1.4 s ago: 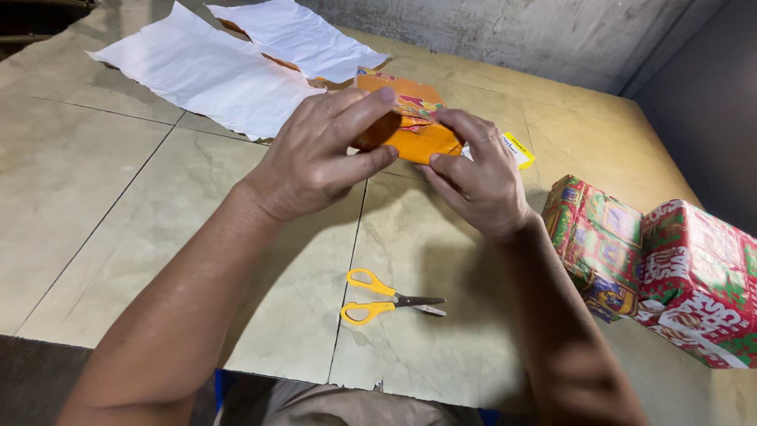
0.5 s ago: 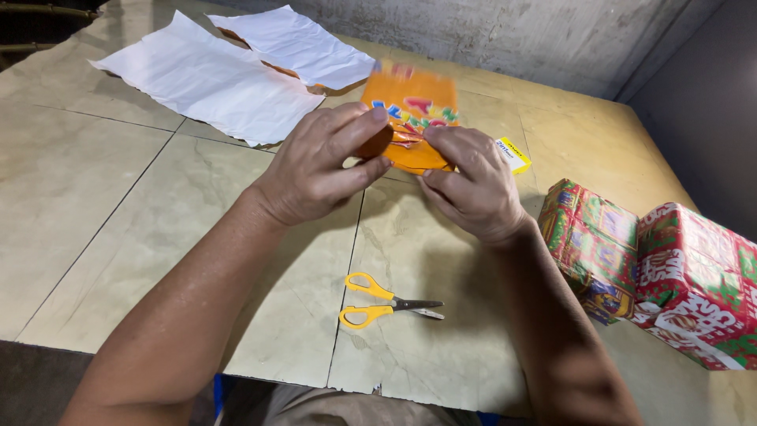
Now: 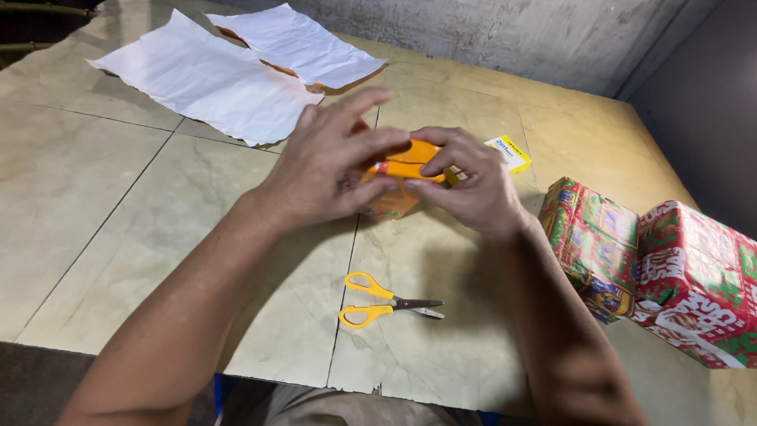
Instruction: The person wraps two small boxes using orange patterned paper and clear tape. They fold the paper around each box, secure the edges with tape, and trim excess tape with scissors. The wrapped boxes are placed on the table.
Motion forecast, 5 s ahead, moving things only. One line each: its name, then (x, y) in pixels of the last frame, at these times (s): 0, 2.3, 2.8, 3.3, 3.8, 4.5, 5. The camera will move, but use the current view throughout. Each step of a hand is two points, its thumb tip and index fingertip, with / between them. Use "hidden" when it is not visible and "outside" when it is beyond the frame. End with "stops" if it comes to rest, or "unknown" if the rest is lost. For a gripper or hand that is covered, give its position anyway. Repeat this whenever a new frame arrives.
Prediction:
orange paper-wrapped box: (400, 175) (561, 99) (540, 96) (397, 168) (384, 169) (383, 168) (375, 177)
roll of clear tape: hidden (479, 172) (426, 132) (372, 114) (350, 136) (348, 146) (356, 123)
left hand: (383, 190)/(397, 140) (474, 172)/(470, 177) (430, 137)/(432, 142) (383, 109)/(394, 101) (359, 130)/(370, 121) (355, 139)/(369, 124) (360, 117)/(371, 102)
right hand: (411, 185)/(433, 174) (620, 90)/(643, 74) (570, 103)/(596, 76) (410, 186)/(419, 147) (393, 202)/(403, 158) (390, 205)/(400, 163) (387, 208)/(397, 165)

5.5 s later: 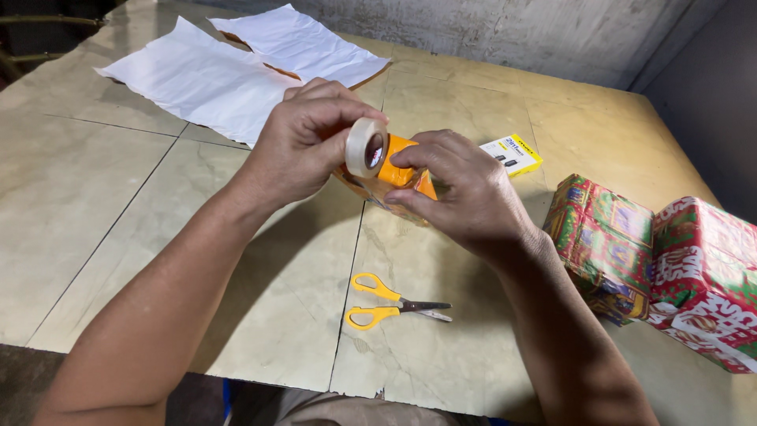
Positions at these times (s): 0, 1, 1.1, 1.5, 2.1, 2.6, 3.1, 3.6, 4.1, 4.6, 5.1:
orange paper-wrapped box: (393, 175) (398, 137) (398, 136) (384, 140) (377, 141) (384, 116) (367, 136) (370, 135) (374, 130) (380, 137) (389, 134)
roll of clear tape: (367, 148) (356, 184) (355, 187) (356, 193) (366, 193) (376, 164) (371, 174) (369, 176) (371, 184) (382, 181) (393, 179)
left hand: (370, 134)/(377, 122) (334, 170)/(360, 161) (336, 170)/(363, 165) (340, 180)/(375, 166) (345, 182)/(382, 160) (367, 206)/(347, 138) (379, 210)/(367, 164) (382, 207)/(368, 178) (382, 206)/(367, 189) (387, 220)/(372, 175) (372, 304)/(381, 291)
right hand: (391, 202)/(401, 160) (398, 194)/(394, 172) (398, 193)/(394, 172) (404, 192)/(401, 166) (400, 181)/(408, 150) (404, 167)/(429, 136) (397, 173)/(409, 124) (396, 172)/(396, 143) (403, 164)/(404, 133) (410, 164)/(412, 129) (420, 160)/(423, 126)

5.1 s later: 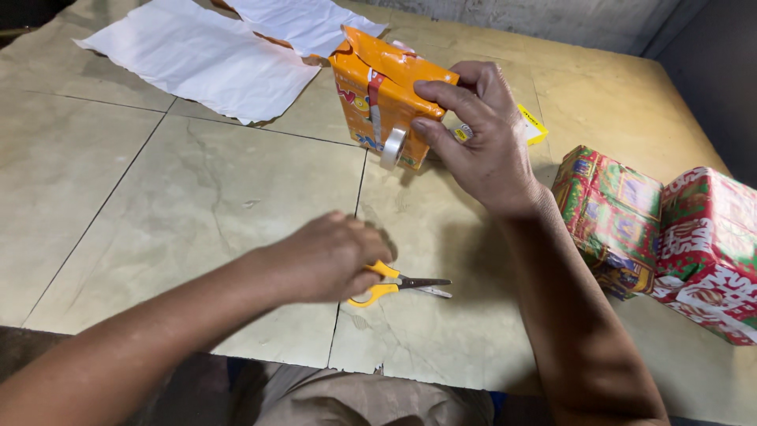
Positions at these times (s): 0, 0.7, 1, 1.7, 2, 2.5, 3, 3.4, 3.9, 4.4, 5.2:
orange paper-wrapped box: (388, 99) (395, 115) (399, 127) (403, 132) (402, 134) (405, 134) (403, 136) (403, 134) stops
roll of clear tape: (393, 148) (406, 149) (414, 159) (419, 165) (421, 165) (423, 168) (428, 172) (427, 171) (425, 168) (379, 264) (379, 264)
yellow-handled scissors: (395, 283) (367, 264) (355, 269) (335, 163) (353, 138) (372, 123) (376, 124) (376, 128) (377, 137) (359, 183) (317, 197)
left hand: (372, 279)/(381, 266) (340, 269)/(352, 257) (337, 273)/(343, 255) (304, 189)/(319, 175) (324, 157)/(326, 158) (336, 139)/(343, 140) (342, 140)/(348, 138) (342, 142)/(343, 143) (336, 148)/(346, 151) (317, 191)/(335, 190) (285, 202)/(307, 189)
right hand: (421, 127)/(425, 89) (433, 123)/(433, 87) (435, 128)/(434, 97) (436, 141)/(438, 106) (435, 140)/(438, 110) (431, 148)/(440, 110) (429, 147)/(440, 112) (426, 147)/(440, 111) (427, 143)/(438, 109) (427, 138)/(439, 104) (431, 131)/(440, 98)

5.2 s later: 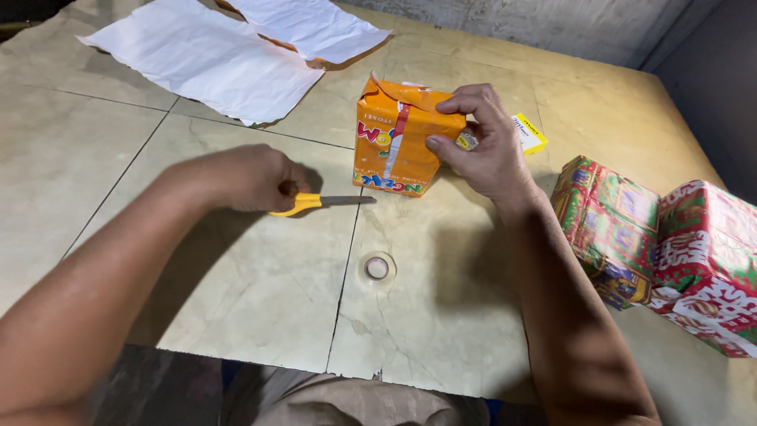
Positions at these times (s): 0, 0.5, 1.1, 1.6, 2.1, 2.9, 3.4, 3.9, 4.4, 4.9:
orange paper-wrapped box: (403, 137) (402, 136) (414, 141) (417, 142) (412, 148) (404, 152) (404, 148) (403, 151) (405, 152) (427, 147)
left hand: (286, 207)/(308, 194) (327, 209)/(335, 204) (386, 141)/(382, 95) (387, 144)/(380, 105) (396, 154)/(394, 116) (392, 159)/(399, 123) (390, 157)/(385, 123) (393, 156)/(379, 113) (391, 157)/(383, 120) (381, 181)/(373, 172)
right hand: (432, 141)/(441, 109) (432, 142)/(443, 109) (445, 144)/(452, 112) (450, 144)/(454, 115) (422, 125)/(426, 108) (412, 143)/(416, 123) (406, 149)/(400, 110) (404, 153)/(392, 120) (406, 157)/(395, 127) (442, 144)/(432, 106)

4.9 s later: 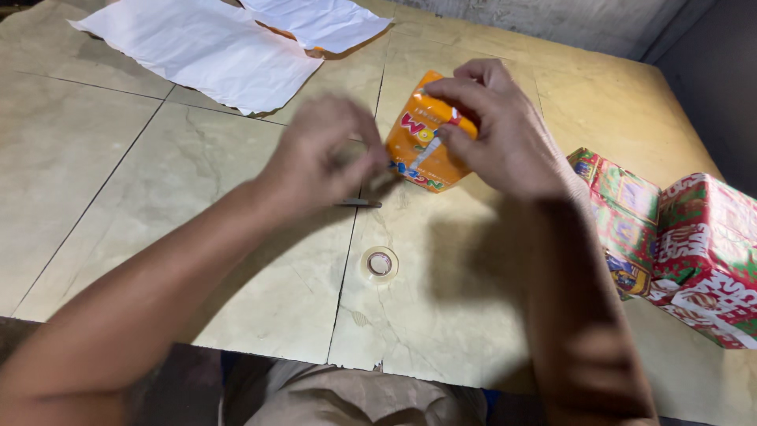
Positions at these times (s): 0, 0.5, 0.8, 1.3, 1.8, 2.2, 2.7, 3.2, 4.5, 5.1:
orange paper-wrapped box: (431, 134) (429, 131) (418, 133) (420, 131) (426, 127) (452, 136) (476, 148) stops
roll of clear tape: (380, 264) (385, 253) (379, 173) (385, 131) (385, 122) (362, 110) (384, 117) (400, 136) (386, 153) (386, 145)
left hand: (382, 170)/(373, 160) (383, 282)/(372, 266) (356, 189)/(359, 186) (359, 133)/(374, 133) (369, 137)/(378, 128) (348, 117)/(355, 117) (371, 146)/(377, 128) (384, 169)/(389, 146) (378, 172)/(391, 134) (374, 170)/(377, 155)
right hand: (444, 132)/(434, 92) (445, 129)/(437, 84) (430, 131)/(416, 84) (428, 121)/(423, 85) (437, 120)/(448, 64) (499, 93)/(531, 72) (426, 108)/(424, 81) (391, 134)/(391, 112) (390, 142)/(394, 137) (384, 146)/(388, 140)

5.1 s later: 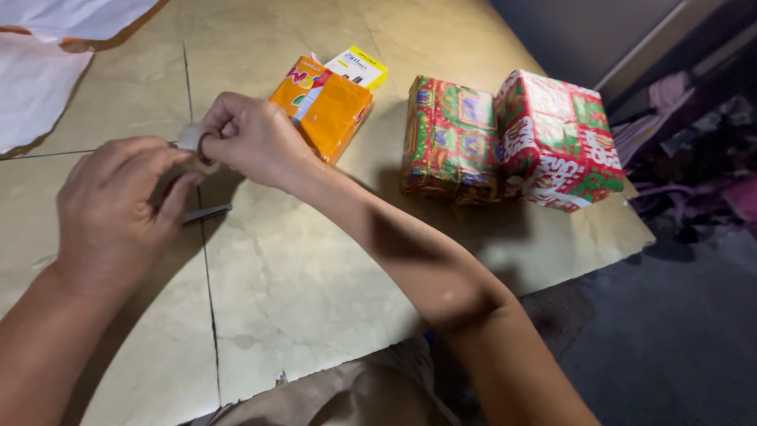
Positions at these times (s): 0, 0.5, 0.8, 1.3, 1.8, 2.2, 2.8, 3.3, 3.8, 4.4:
roll of clear tape: (198, 147) (211, 156) (222, 181) (219, 181) (218, 174) (223, 168) (230, 167) (238, 158) stops
left hand: (195, 180)/(186, 162) (219, 184)/(201, 154) (236, 205)/(219, 150) (224, 203)/(211, 164) (224, 205)/(203, 183) (225, 200)/(208, 193) (219, 192)/(218, 173) (221, 183)/(219, 175) (223, 175)/(220, 169) (219, 174)/(215, 168)
right hand: (211, 146)/(215, 138) (215, 153)/(221, 143) (226, 174)/(225, 160) (231, 177)/(224, 166) (226, 167)/(221, 154) (216, 163)/(227, 158) (213, 159)/(228, 155) (232, 159)/(243, 147) (237, 160)/(244, 144) (237, 163)/(243, 144)

